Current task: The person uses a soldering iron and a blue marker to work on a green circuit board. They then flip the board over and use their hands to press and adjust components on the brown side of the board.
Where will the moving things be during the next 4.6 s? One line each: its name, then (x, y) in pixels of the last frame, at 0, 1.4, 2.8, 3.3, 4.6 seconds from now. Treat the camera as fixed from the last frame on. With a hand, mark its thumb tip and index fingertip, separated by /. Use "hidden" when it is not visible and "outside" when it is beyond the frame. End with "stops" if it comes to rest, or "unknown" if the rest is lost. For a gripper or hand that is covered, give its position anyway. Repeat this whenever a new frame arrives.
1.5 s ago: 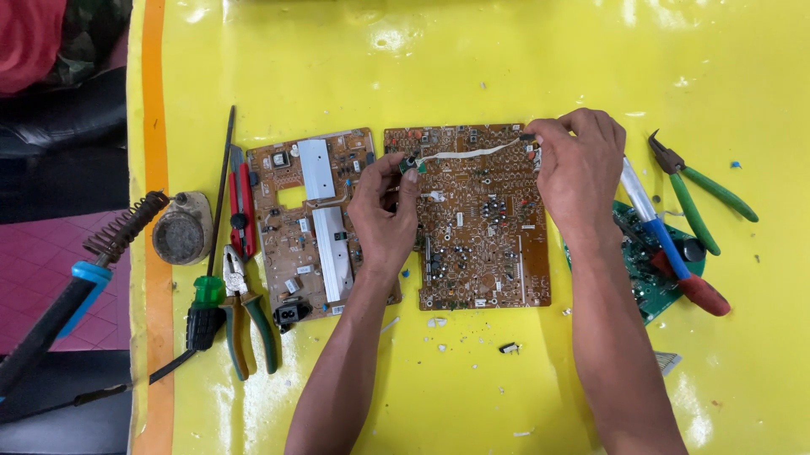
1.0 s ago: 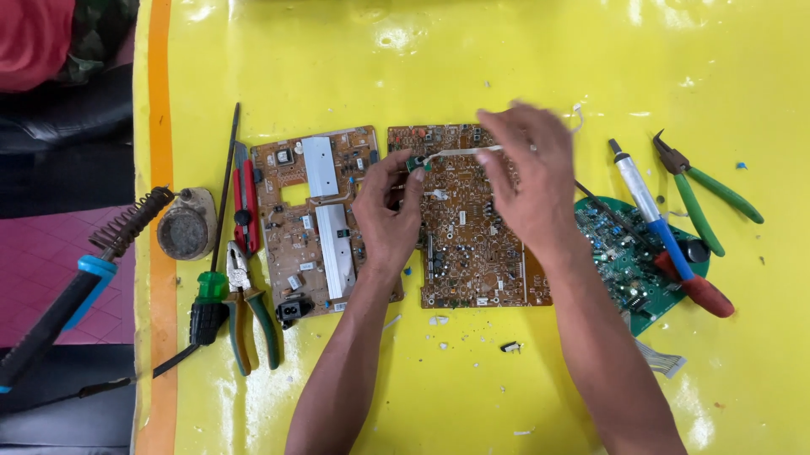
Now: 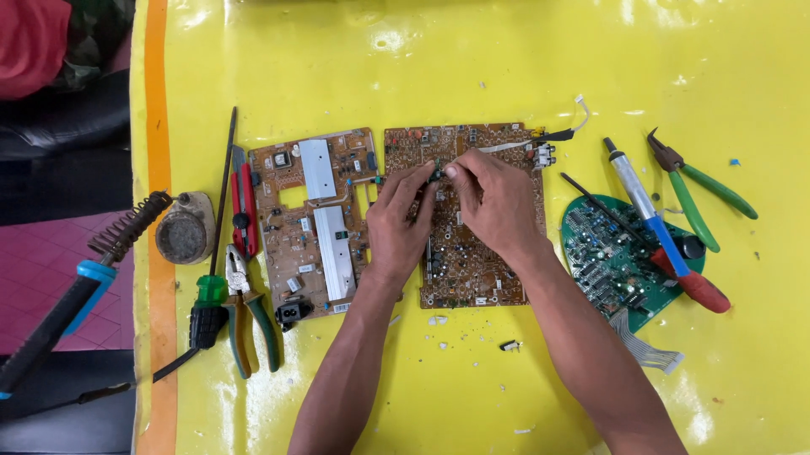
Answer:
white cable with black tape and small green board: (552, 136) (556, 123) (578, 116) stops
left hand: (433, 184)/(434, 165) (463, 198)/(452, 180) (473, 221)/(459, 194) (479, 226)/(476, 208) (488, 224)/(481, 209)
right hand: (450, 164)/(454, 176) (584, 195)/(565, 194) (512, 200)/(501, 192) (505, 206)/(497, 199) (506, 209)/(499, 203)

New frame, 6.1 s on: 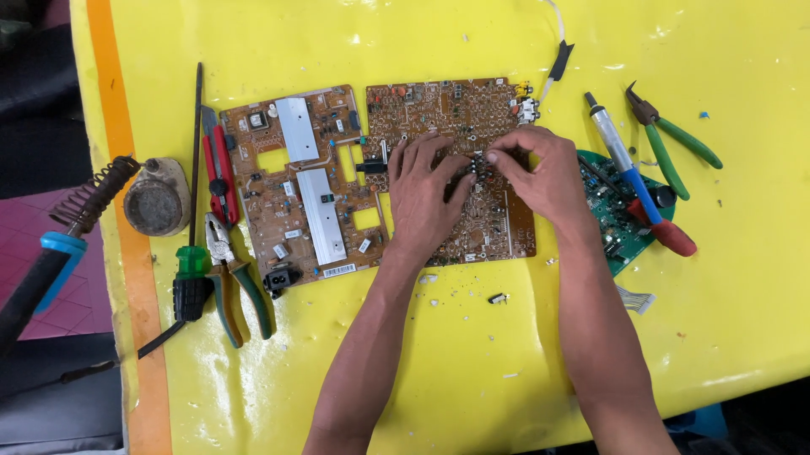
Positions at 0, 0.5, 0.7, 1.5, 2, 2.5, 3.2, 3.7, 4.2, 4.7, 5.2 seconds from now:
left hand: (473, 176)/(466, 164) (473, 175)/(465, 163) (474, 175)/(467, 164) (474, 175)/(467, 164) (474, 176)/(467, 164) (473, 176)/(466, 163) (474, 176)/(466, 163) (474, 176)/(466, 163) (465, 167)/(455, 142) (459, 168)/(455, 136) (458, 165)/(459, 130)
right hand: (492, 155)/(491, 152) (500, 168)/(496, 161) (494, 166)/(494, 160) (503, 168)/(492, 168) (491, 171)/(488, 165) (488, 167)/(488, 164) (498, 163)/(490, 162) (497, 170)/(489, 169) (500, 153)/(492, 146) (471, 124)/(466, 116) (473, 124)/(468, 120)

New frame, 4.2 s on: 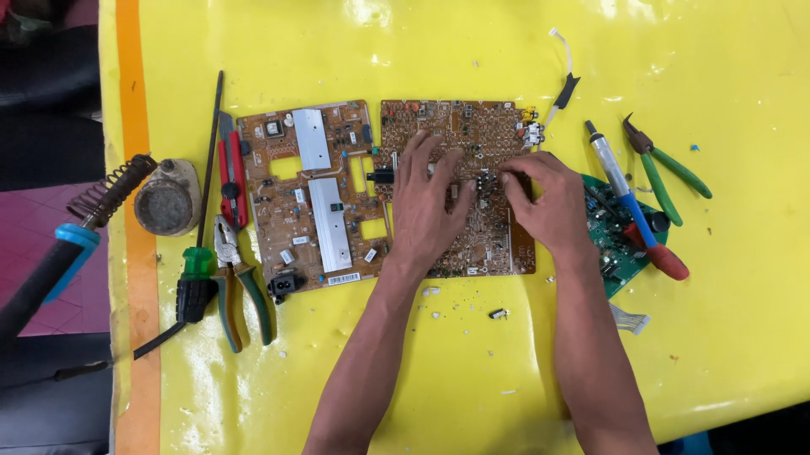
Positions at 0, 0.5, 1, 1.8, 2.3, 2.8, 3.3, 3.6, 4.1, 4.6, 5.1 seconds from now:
left hand: (471, 185)/(462, 161) (465, 186)/(462, 156) (464, 183)/(466, 150) (463, 185)/(449, 145) (466, 184)/(448, 147) (467, 180)/(432, 137) (460, 173)/(419, 137) (450, 166)/(418, 137) (446, 165)/(417, 137) (444, 165)/(418, 142) (444, 164)/(420, 134)
right hand: (505, 174)/(498, 167) (478, 145)/(473, 138) (480, 145)/(475, 141) (465, 145)/(465, 128) (483, 136)/(481, 120) (505, 135)/(498, 121) (503, 134)/(494, 113) (503, 138)/(491, 118) (502, 135)/(494, 122) (505, 135)/(493, 129) (486, 141)/(479, 120)

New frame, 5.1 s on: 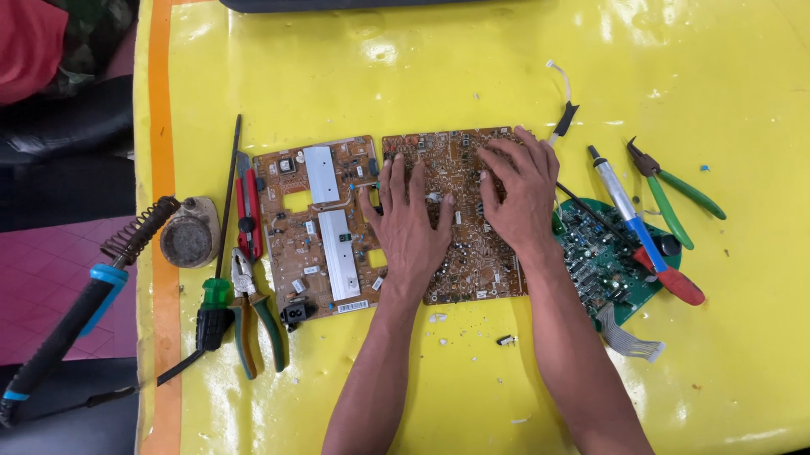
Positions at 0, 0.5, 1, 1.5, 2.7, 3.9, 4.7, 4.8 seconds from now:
left hand: (447, 194)/(422, 167) (447, 195)/(424, 167) (435, 201)/(425, 184) (431, 209)/(423, 189) (419, 204)/(419, 202) (422, 201)/(421, 185) (434, 194)/(422, 165) (434, 194)/(417, 161)
right hand: (488, 171)/(481, 151) (468, 177)/(465, 155) (452, 194)/(447, 182) (448, 196)/(435, 182) (433, 204)/(428, 201) (452, 190)/(441, 176) (453, 185)/(447, 155) (454, 186)/(444, 153)

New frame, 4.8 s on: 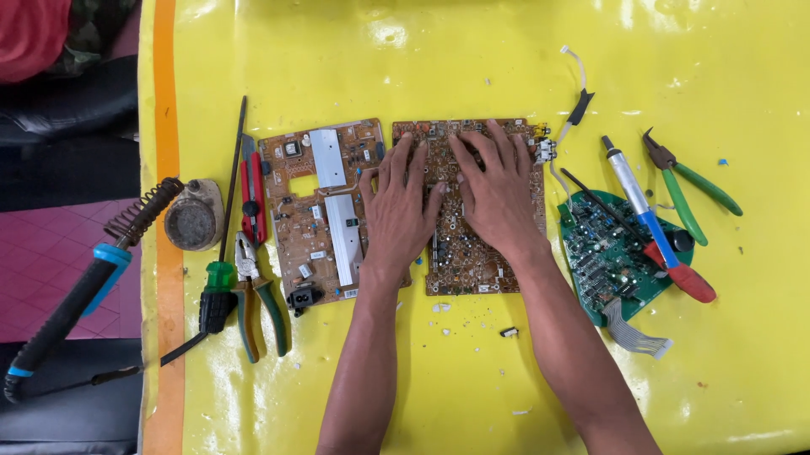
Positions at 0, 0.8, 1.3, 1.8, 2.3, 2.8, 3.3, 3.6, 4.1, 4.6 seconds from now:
left hand: (441, 182)/(425, 147) (440, 182)/(417, 149) (441, 181)/(420, 147) (440, 181)/(420, 146) (441, 182)/(423, 153) (443, 184)/(440, 165) stops
right hand: (462, 174)/(453, 140) (461, 172)/(456, 148) (463, 169)/(459, 133) (462, 170)/(456, 133) (467, 169)/(465, 149) (463, 173)/(453, 160) (479, 160)/(480, 156) (480, 164)/(474, 158) (479, 166)/(470, 158) (484, 169)/(475, 162)

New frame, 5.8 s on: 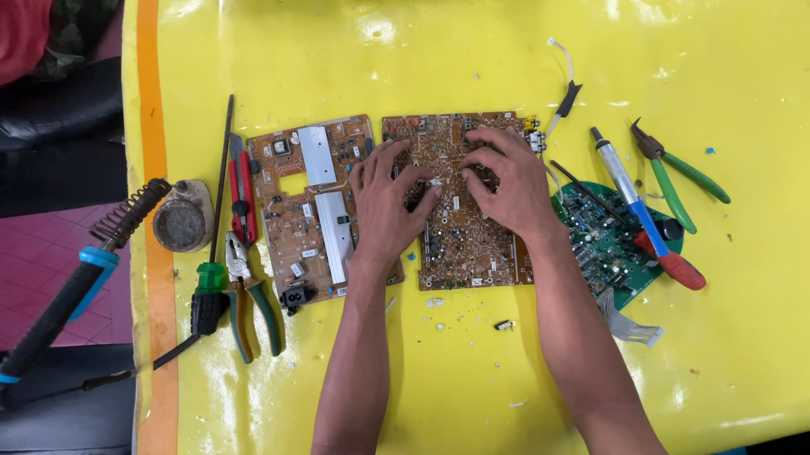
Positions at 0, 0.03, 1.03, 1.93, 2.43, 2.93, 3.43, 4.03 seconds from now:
left hand: (437, 184)/(430, 178) (437, 184)/(430, 178) (439, 187)/(426, 166) (439, 178)/(420, 161) (439, 180)/(424, 172) (440, 182)/(424, 172) (436, 177)/(422, 165) (439, 181)/(426, 171)
right hand: (467, 171)/(466, 167) (467, 171)/(466, 167) (489, 161)/(486, 152) (496, 182)/(488, 152) (486, 179)/(485, 159) (480, 179)/(487, 154) stops

